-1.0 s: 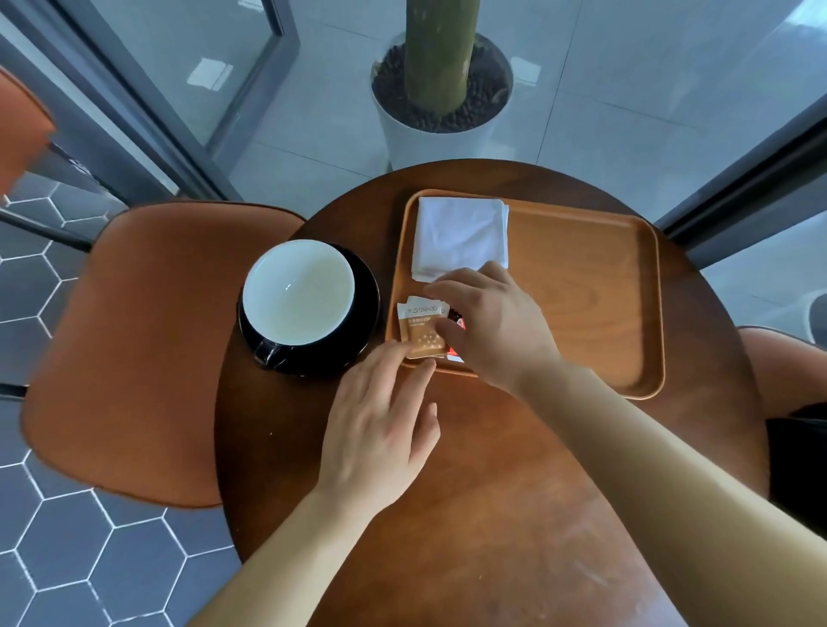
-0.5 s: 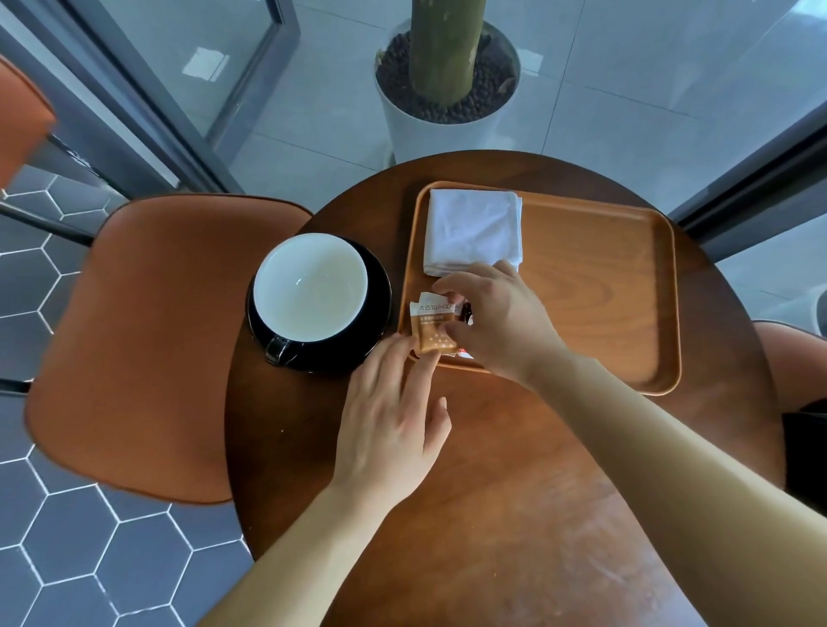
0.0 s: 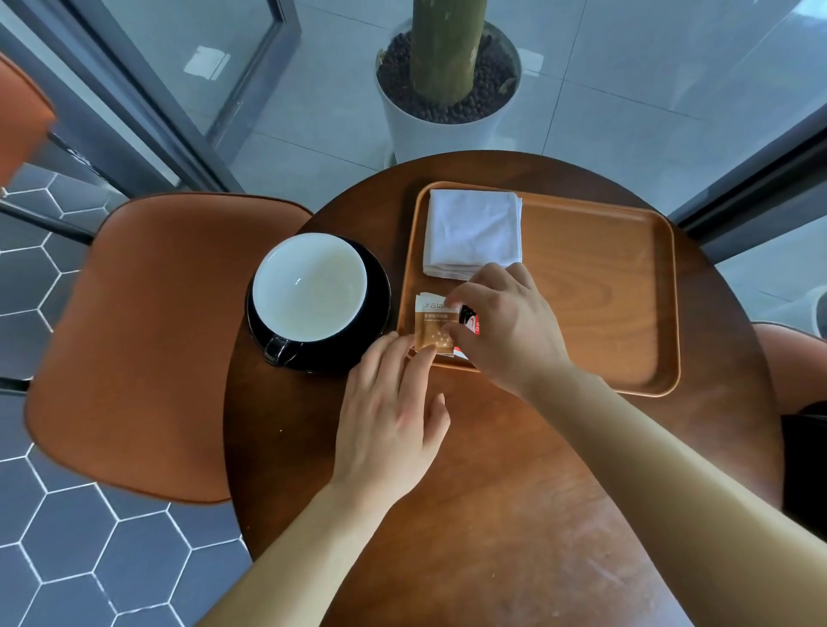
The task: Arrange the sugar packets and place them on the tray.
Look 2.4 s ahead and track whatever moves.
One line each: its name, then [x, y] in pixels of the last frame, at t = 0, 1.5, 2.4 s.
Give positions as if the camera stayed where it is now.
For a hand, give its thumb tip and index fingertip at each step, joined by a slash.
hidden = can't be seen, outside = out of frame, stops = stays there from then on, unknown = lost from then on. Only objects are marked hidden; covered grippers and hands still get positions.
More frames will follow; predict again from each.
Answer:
left hand: [431, 390]/[423, 350] [453, 388]/[436, 341] [448, 388]/[436, 341]
right hand: [451, 318]/[450, 303] [494, 319]/[493, 295] [466, 333]/[484, 291]

